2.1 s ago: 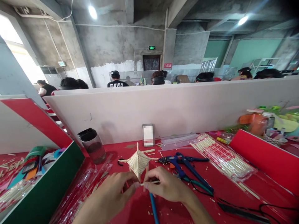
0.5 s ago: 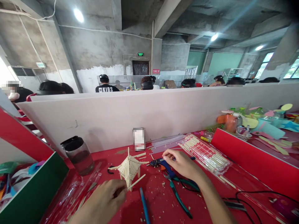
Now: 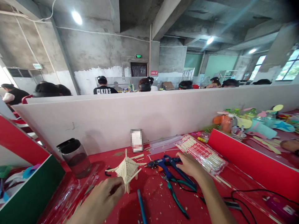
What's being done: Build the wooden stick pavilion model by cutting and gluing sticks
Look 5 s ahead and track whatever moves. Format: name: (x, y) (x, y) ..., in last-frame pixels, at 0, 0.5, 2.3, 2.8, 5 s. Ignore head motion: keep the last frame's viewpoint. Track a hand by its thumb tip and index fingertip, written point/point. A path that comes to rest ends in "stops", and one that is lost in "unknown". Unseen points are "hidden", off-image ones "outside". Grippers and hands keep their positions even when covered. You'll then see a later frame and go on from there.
long wooden stick: (134, 175) (134, 173) (155, 177) (155, 177) (153, 176)
blue-handled cutters: (174, 162) (173, 162) hidden (158, 198) hidden
left hand: (125, 185)/(118, 197) (128, 182)/(123, 195) (146, 188)/(149, 200) (145, 188)/(147, 200) (143, 190)/(146, 200)

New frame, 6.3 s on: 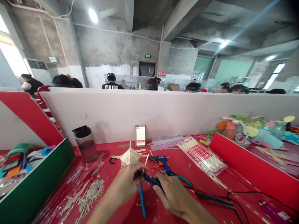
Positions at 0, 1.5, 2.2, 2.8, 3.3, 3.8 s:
left hand: (138, 180)/(149, 172) (144, 178)/(155, 169) (142, 181)/(154, 172) (142, 178)/(152, 171) stops
right hand: (155, 185)/(155, 185) (158, 180)/(163, 190) (157, 183)/(160, 187) (156, 181)/(159, 186) (156, 181)/(159, 185) (158, 181)/(162, 186)

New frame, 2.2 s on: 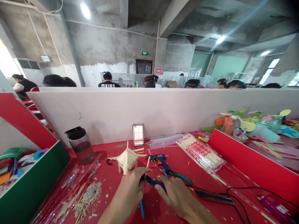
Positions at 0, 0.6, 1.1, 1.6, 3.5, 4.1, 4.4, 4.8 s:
long wooden stick: (148, 163) (147, 162) (147, 162) (144, 162) (150, 179) (144, 181) stops
blue-handled cutters: (152, 182) (151, 181) (151, 181) (152, 180) (170, 153) stops
left hand: (140, 183)/(152, 172) (140, 180)/(151, 171) (139, 180)/(150, 171) (141, 179)/(150, 171) (140, 188)/(150, 186) (135, 168)/(142, 169) (130, 166)/(136, 165) (131, 164)/(134, 163)
right hand: (156, 183)/(159, 187) (154, 181)/(158, 186) (154, 181)/(158, 185) (156, 181)/(161, 186) (154, 175)/(154, 173) (142, 171)/(140, 168) (136, 166)/(136, 165) (135, 164)/(136, 166)

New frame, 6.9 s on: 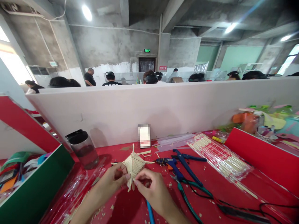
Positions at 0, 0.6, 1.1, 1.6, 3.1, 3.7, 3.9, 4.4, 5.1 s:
left hand: (135, 173)/(126, 177) (136, 174)/(126, 178) (135, 173)/(126, 178) (134, 173)/(126, 177) (133, 174)/(126, 177) (135, 174)/(126, 178) (135, 175)/(127, 178) (133, 175)/(126, 177) (134, 181)/(137, 185)
right hand: (135, 181)/(134, 183) (133, 179)/(135, 181) (133, 179)/(138, 181) (133, 180)/(138, 180) (134, 179)/(138, 179) (134, 179)/(138, 180) (134, 179)/(138, 179) (135, 180)/(139, 180) (137, 182)/(141, 180)

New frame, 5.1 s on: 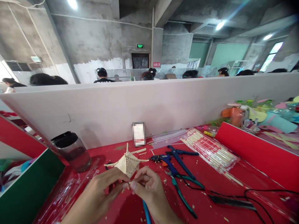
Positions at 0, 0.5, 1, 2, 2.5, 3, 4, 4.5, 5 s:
short wooden stick piece: (129, 183) (122, 177) (122, 175) (125, 177) stops
blue hot glue gun: (164, 159) (164, 159) (164, 159) (172, 142) (162, 142) (167, 152) (153, 179) stops
left hand: (128, 182)/(131, 186) (122, 175)/(122, 180) (121, 173)/(122, 178) (124, 175)/(126, 180) (125, 175)/(127, 185) (124, 174)/(125, 181) (124, 173)/(124, 179) stops
right hand: (130, 183)/(135, 180) (155, 163)/(154, 165) (171, 166)/(169, 158) (174, 146)/(174, 143) (169, 152)/(171, 147) (167, 157)/(164, 166) (147, 185)/(153, 186) (147, 185)/(154, 187) (150, 184)/(152, 184)

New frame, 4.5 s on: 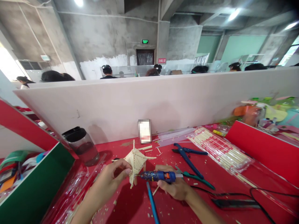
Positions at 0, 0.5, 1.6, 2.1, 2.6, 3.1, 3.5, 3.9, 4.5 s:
blue hot glue gun: (161, 177) (161, 176) (162, 176) (163, 176) (163, 177) (163, 173) (165, 165) (170, 182) (168, 173)
right hand: (155, 181)/(162, 184) (158, 181)/(159, 181) (156, 183)/(165, 186) (156, 183)/(167, 186) (156, 183)/(167, 185) (158, 180)/(163, 182) (163, 169)/(165, 182) (177, 189)/(174, 192) (187, 198)/(175, 189)

